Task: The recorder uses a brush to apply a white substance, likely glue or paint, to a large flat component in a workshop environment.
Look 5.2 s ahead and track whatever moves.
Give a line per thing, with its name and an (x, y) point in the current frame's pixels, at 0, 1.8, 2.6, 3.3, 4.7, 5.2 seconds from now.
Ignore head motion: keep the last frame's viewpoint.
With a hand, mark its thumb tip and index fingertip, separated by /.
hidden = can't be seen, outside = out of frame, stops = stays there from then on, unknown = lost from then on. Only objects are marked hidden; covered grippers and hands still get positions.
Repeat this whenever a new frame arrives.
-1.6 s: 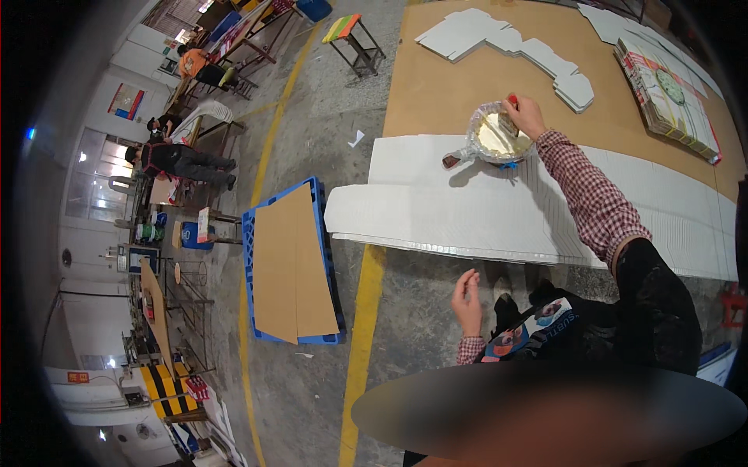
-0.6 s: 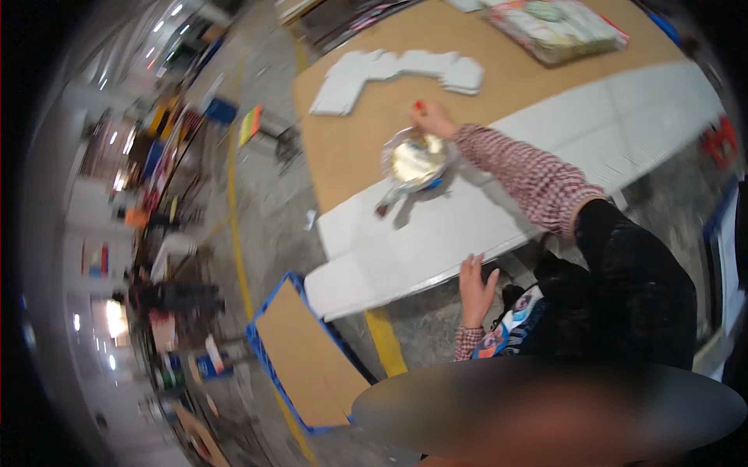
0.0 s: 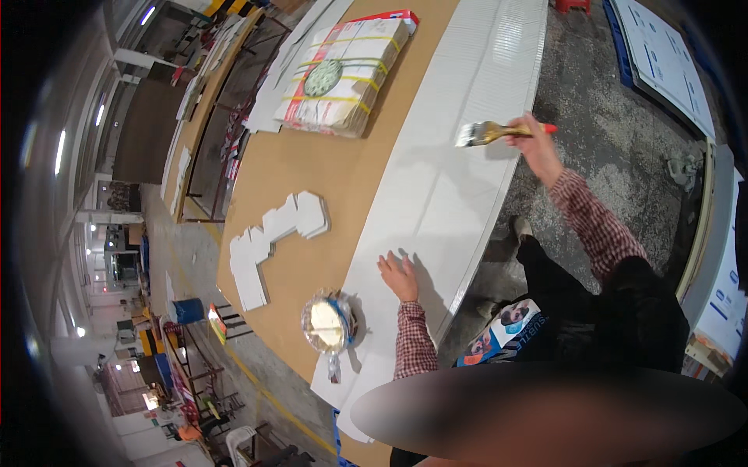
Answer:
paintbrush with red-tipped wooden handle: (503, 132) (513, 49) (521, 83) (526, 88) (528, 66) (519, 114)
left hand: (405, 260)/(389, 254) (403, 232)/(389, 237) unknown
right hand: (521, 113)/(510, 122) (508, 54)/(511, 56) (519, 82)/(524, 82) (526, 79)/(527, 81) (529, 61)/(535, 66) (519, 112)/(523, 112)

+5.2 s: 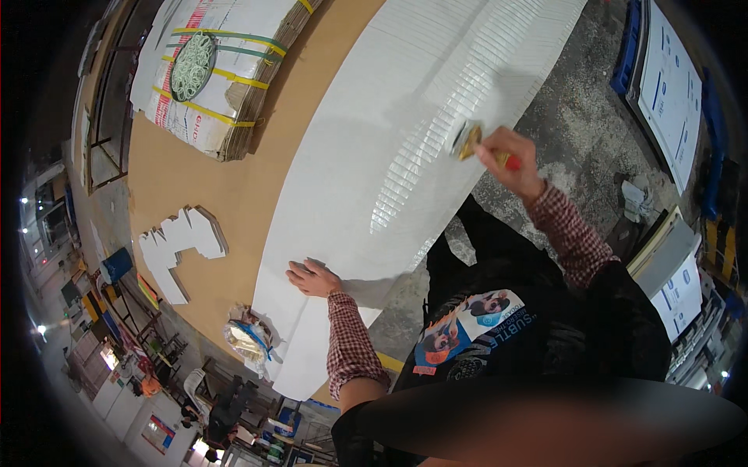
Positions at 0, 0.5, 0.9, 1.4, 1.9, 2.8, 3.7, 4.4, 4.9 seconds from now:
paintbrush with red-tipped wooden handle: (482, 147) (490, 150) (514, 117) (519, 68) (507, 58) (477, 100) (438, 176) (502, 91) (490, 116)
right hand: (483, 144)/(489, 145) (500, 135)/(504, 133) (519, 97)/(523, 102) (516, 77)/(519, 80) (509, 67)/(512, 69) (481, 97)/(484, 99) (444, 164)/(450, 164) (502, 95)/(506, 100) (484, 125)/(489, 127)

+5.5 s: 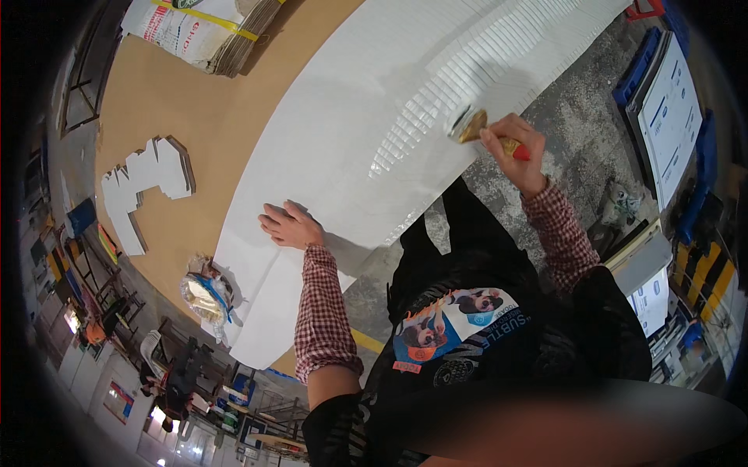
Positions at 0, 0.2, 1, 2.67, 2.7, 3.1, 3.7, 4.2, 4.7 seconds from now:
paintbrush with red-tipped wooden handle: (485, 133) (511, 101) (485, 125) (415, 168) (421, 158) (419, 174) (440, 166) (406, 218) (382, 245)
right hand: (491, 124)/(497, 126) (509, 104)/(511, 109) (482, 131)/(486, 133) (410, 173)/(418, 172) (414, 166)/(421, 167) (425, 176)/(430, 175) (434, 173)/(441, 173) (412, 210)/(418, 210) (383, 240)/(390, 237)

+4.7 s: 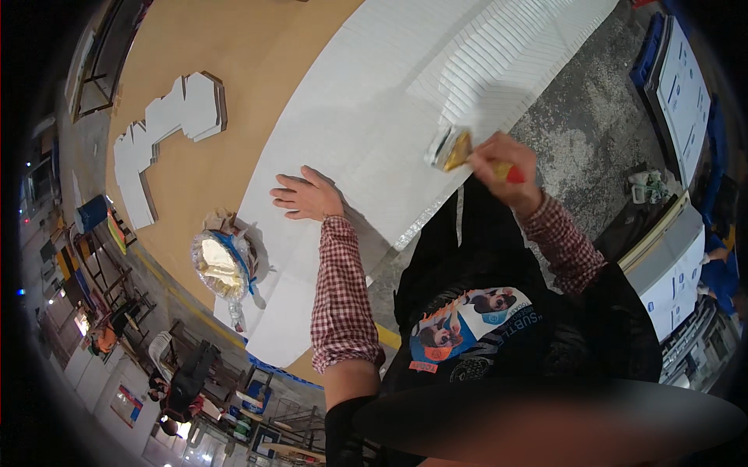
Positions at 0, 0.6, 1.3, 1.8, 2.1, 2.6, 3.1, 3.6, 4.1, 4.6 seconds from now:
paintbrush with red-tipped wooden handle: (471, 156) (491, 86) (472, 103) (513, 79) (553, 31) (503, 98) (554, 46) (457, 40) (208, 263) (207, 235)
right hand: (473, 148)/(481, 145) (487, 91)/(493, 92) (468, 111)/(474, 110) (517, 84)/(522, 88) (550, 31)/(552, 34) (504, 97)/(509, 102) (560, 45)/(558, 46) (486, 37)/(480, 28) (208, 261)/(208, 255) (194, 238)/(199, 226)

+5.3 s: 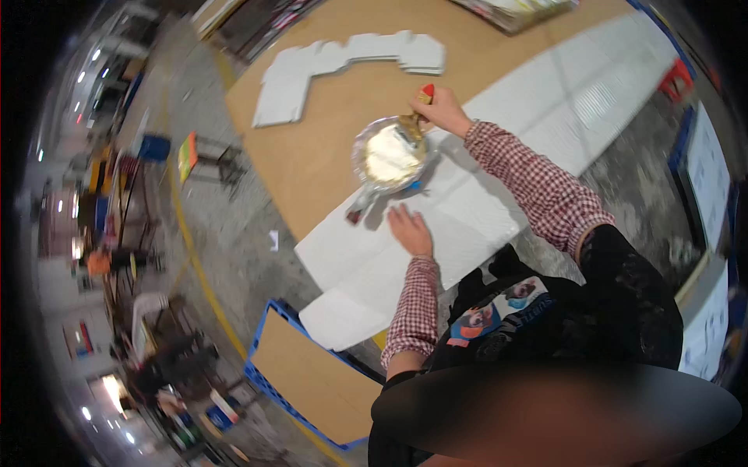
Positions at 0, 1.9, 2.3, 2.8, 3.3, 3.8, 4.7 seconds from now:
paintbrush with red-tipped wooden handle: (416, 117) (606, 116) (592, 141) (604, 131) (585, 150) (576, 165) (601, 118)
left hand: (416, 212)/(400, 204) (411, 218)/(389, 211) stops
right hand: (413, 102)/(418, 102) (607, 113)/(607, 116) (593, 140)/(595, 144) (603, 131)/(605, 139) (585, 143)/(588, 148) (581, 153)/(583, 154) (601, 117)/(601, 120)

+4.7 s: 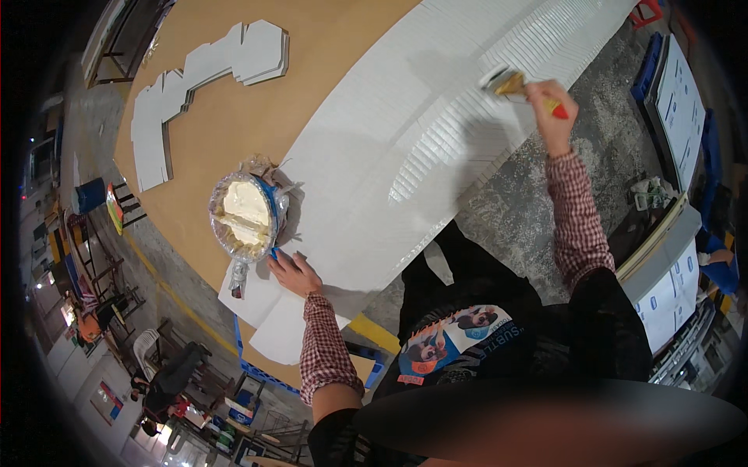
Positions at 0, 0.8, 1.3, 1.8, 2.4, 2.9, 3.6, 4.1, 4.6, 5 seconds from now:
paintbrush with red-tipped wooden handle: (524, 90) (502, 111) (485, 118) (443, 154) (451, 166) (468, 172) (466, 181) (483, 135) (522, 114) (506, 130)
right hand: (523, 90)/(524, 93) (503, 108)/(504, 110) (482, 124)/(485, 125) (447, 155)/(451, 157) (455, 161)/(460, 162) (470, 174)/(474, 177) (469, 172)/(478, 172) (477, 141)/(483, 146) (525, 114)/(527, 118) (517, 115)/(520, 123)

